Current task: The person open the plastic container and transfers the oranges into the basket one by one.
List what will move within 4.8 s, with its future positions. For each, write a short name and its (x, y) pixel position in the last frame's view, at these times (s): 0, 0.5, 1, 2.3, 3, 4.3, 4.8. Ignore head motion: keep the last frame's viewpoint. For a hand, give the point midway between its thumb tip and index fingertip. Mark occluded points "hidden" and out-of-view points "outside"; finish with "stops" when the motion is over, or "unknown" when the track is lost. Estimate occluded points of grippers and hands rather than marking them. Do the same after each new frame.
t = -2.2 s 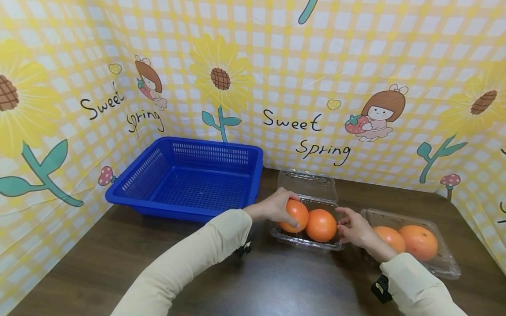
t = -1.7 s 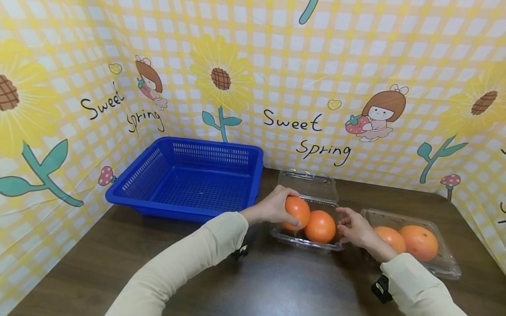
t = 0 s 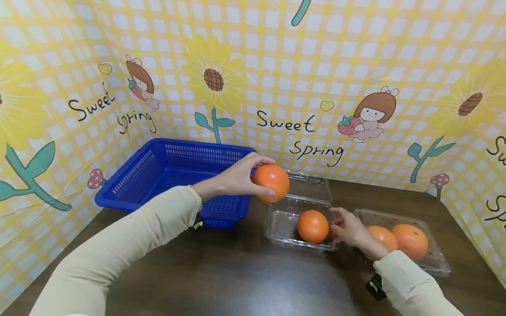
orange: (270, 183) (248, 154) (231, 144) (226, 156) (230, 170) (198, 195) (198, 195)
left hand: (266, 177) (238, 149) (226, 140) (218, 152) (221, 165) (219, 144) (227, 140)

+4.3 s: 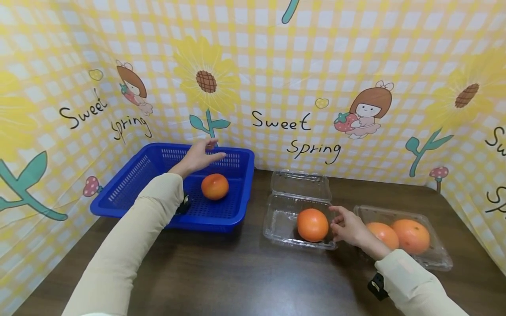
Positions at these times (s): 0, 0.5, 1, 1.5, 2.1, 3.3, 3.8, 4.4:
left hand: (215, 146) (222, 142) (234, 151) (252, 168) (283, 190) (307, 212) (307, 213) (307, 219)

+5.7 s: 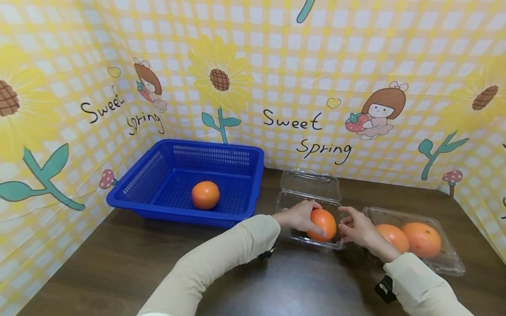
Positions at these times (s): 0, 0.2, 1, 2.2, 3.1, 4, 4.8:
orange: (321, 226) (322, 226) (321, 225) (313, 199) (292, 185) (257, 155) (239, 148)
clear plastic clamshell container: (310, 207) (310, 208) (310, 208) (308, 219) (308, 211) stops
left hand: (314, 220) (315, 221) (314, 220) (305, 195) (286, 181) (251, 150) (235, 144)

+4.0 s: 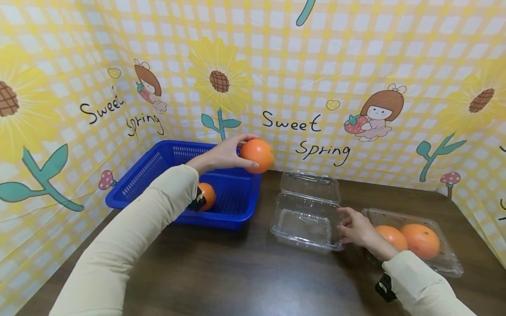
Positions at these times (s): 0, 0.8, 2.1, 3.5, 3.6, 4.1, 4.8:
orange: (257, 156) (239, 148) (242, 163) (234, 174) (234, 174) (230, 183) (230, 183)
left hand: (250, 151) (234, 145) (235, 162) (229, 173) (229, 173) (227, 167) (227, 158)

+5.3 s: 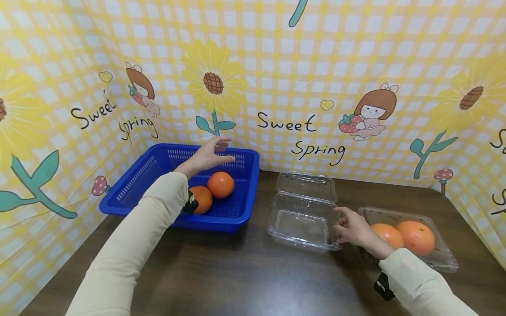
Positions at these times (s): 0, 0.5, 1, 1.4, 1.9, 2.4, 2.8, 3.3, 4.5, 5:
left hand: (225, 149) (224, 143) (218, 139) (210, 134) (202, 128) (202, 133) (196, 141) (194, 151) (209, 165) (217, 167)
right hand: (324, 217) (323, 218) (323, 218) (323, 218) (323, 217) (323, 217) (323, 217) (323, 217) (328, 204) (333, 201)

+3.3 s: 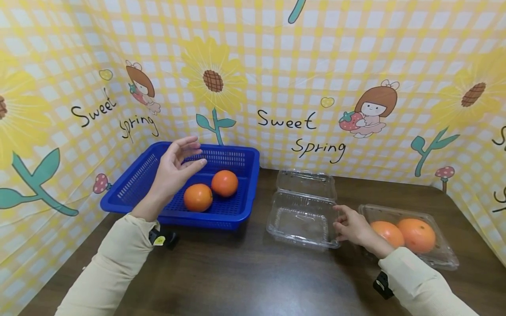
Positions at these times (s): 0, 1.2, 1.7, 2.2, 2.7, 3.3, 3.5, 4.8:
left hand: (194, 149) (209, 163) (216, 165) (242, 176) (279, 200) (335, 228) (353, 239) (374, 241)
right hand: (323, 215) (328, 202) (333, 199) (349, 204) (381, 215) (408, 227) (417, 232) (435, 251)

